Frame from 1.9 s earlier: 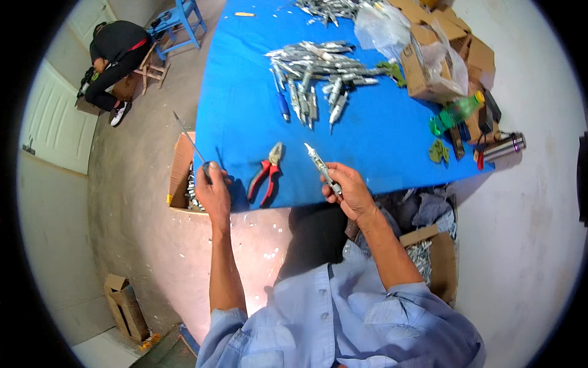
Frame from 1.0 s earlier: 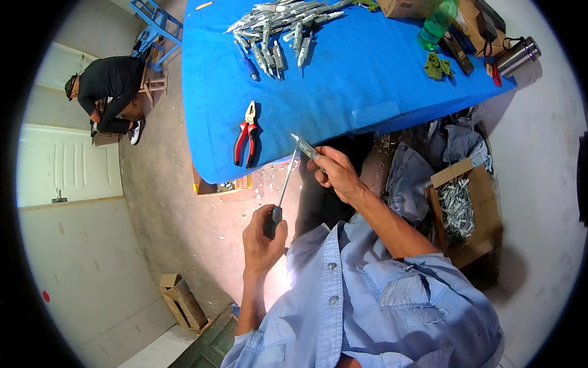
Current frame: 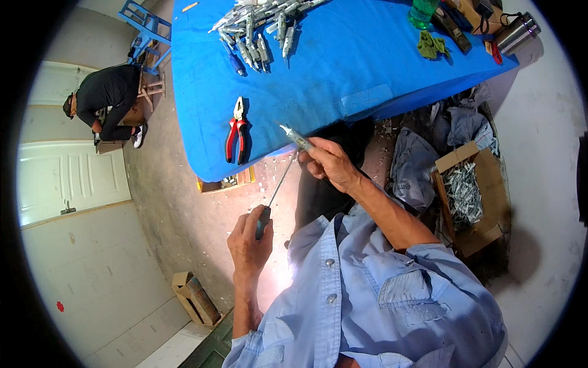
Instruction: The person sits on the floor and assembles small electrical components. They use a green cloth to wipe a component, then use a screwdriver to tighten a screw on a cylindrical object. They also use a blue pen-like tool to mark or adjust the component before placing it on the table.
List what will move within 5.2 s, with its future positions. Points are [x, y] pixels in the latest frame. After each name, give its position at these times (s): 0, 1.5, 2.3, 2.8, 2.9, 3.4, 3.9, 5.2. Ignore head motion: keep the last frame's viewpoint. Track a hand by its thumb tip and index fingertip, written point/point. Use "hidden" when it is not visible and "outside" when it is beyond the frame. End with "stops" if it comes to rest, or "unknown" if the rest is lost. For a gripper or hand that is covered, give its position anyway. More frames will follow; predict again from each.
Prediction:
gray cylindrical component with metal pin: [302, 143] [305, 144] [307, 144] [307, 143] [306, 143] [307, 144] [310, 136] [326, 138]
right hand: [310, 148]/[300, 152] [315, 147]/[300, 144] [317, 144]/[303, 143] [316, 144]/[304, 140] [315, 145]/[304, 139] [315, 145]/[303, 140] [319, 143]/[309, 136] [324, 141]/[322, 133]

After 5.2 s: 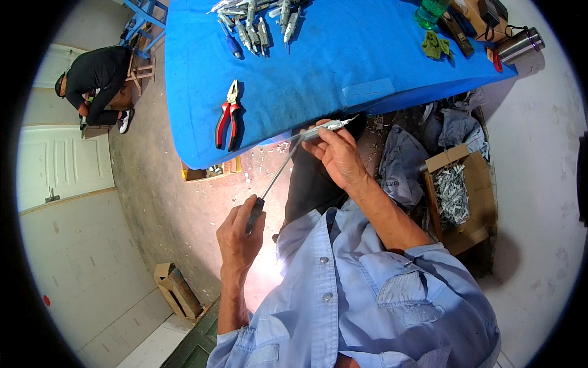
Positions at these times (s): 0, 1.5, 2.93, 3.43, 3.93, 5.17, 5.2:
screwdriver with black and teal handle: [270, 186] [271, 178] [260, 177] [254, 177] stops
gray cylindrical component with metal pin: [322, 129] [312, 134] [305, 136] [302, 135] stops
left hand: [261, 215]/[255, 198] [267, 209]/[256, 192] [253, 207]/[247, 188] [244, 206]/[240, 186] stops
right hand: [321, 131]/[319, 123] [311, 147]/[311, 128] [304, 137]/[298, 147] [302, 140]/[301, 152] [297, 138]/[298, 152] stops

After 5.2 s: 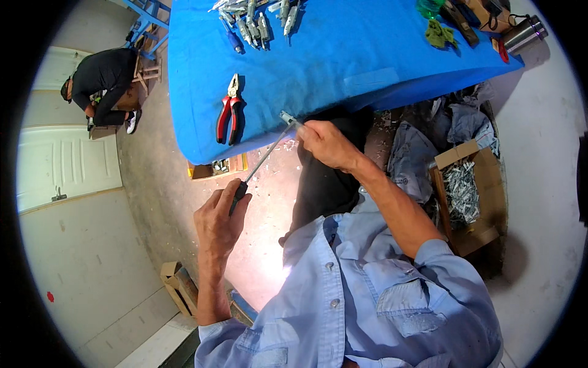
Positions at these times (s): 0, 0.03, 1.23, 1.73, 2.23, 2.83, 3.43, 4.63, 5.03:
right hand: [299, 129]/[305, 145] [299, 129]/[304, 146] [300, 131]/[309, 141] [294, 131]/[300, 140] [294, 127]/[297, 142] [293, 130]/[303, 143] [293, 129]/[301, 136] [286, 131]/[296, 131] [287, 131]/[296, 131]

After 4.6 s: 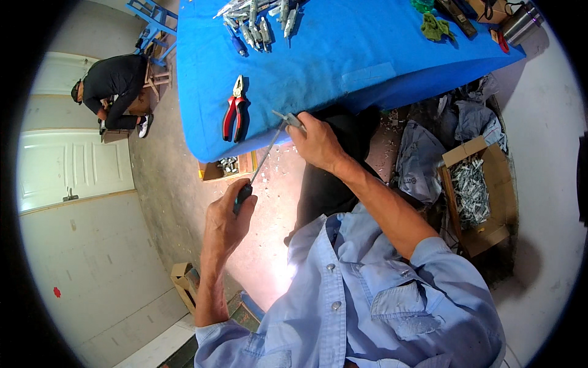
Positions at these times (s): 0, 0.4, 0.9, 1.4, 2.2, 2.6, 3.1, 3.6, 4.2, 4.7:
left hand: [251, 198]/[247, 183] [255, 198]/[251, 184] [258, 189]/[257, 189] [253, 191]/[251, 184] [251, 186]/[245, 189] [255, 184]/[252, 193] [251, 183]/[243, 185] [247, 182]/[238, 186] [251, 179]/[245, 185] [246, 181]/[238, 184]

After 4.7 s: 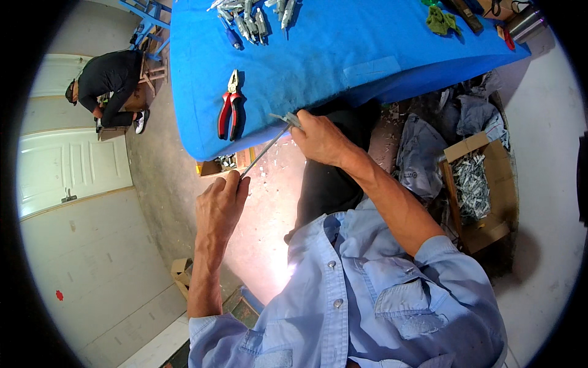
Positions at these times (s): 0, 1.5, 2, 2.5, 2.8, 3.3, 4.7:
screwdriver with black and teal handle: [249, 168] [267, 167] [264, 171] [262, 179] [270, 171] [285, 161] [281, 186]
gray cylindrical component with metal pin: [299, 123] [318, 128] [312, 135] [308, 139] [314, 137] [319, 133] [313, 122]
left hand: [244, 181]/[235, 184] [259, 182]/[257, 183] [256, 188]/[252, 190] [255, 190]/[249, 193] [262, 184]/[259, 187] [280, 169]/[281, 174] [280, 208]/[280, 212]
right hand: [292, 129]/[303, 128] [319, 127]/[307, 131] [316, 132]/[304, 142] [309, 136]/[303, 148] [316, 124]/[306, 139] [321, 116]/[303, 134] [319, 123]/[316, 115]

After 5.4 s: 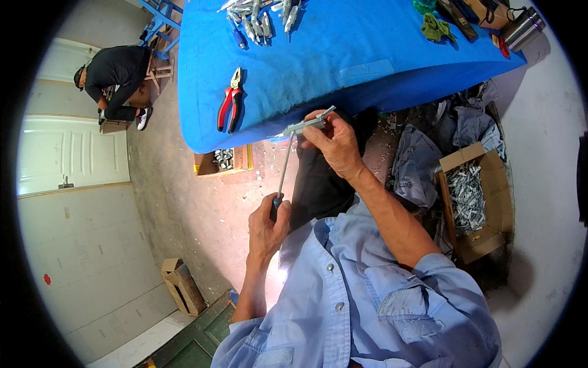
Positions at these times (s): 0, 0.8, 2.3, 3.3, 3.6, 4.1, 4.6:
screwdriver with black and teal handle: [282, 179] [257, 186] [274, 179] [248, 164] [209, 157] [203, 106] [207, 98]
gray cylindrical component with metal pin: [306, 124] [298, 134] [303, 125] [306, 126] [313, 120] [313, 127] [308, 132]
left hand: [287, 202]/[283, 200] [253, 213]/[244, 195] [273, 210]/[265, 192] [230, 188]/[232, 168] [205, 186]/[202, 172] [202, 127]/[194, 120] [203, 120]/[194, 114]
right hand: [307, 129]/[309, 120] [298, 144]/[300, 131] [305, 133]/[303, 120] [309, 129]/[308, 121] [317, 121]/[317, 115] [319, 123]/[318, 120] [308, 136]/[311, 121]

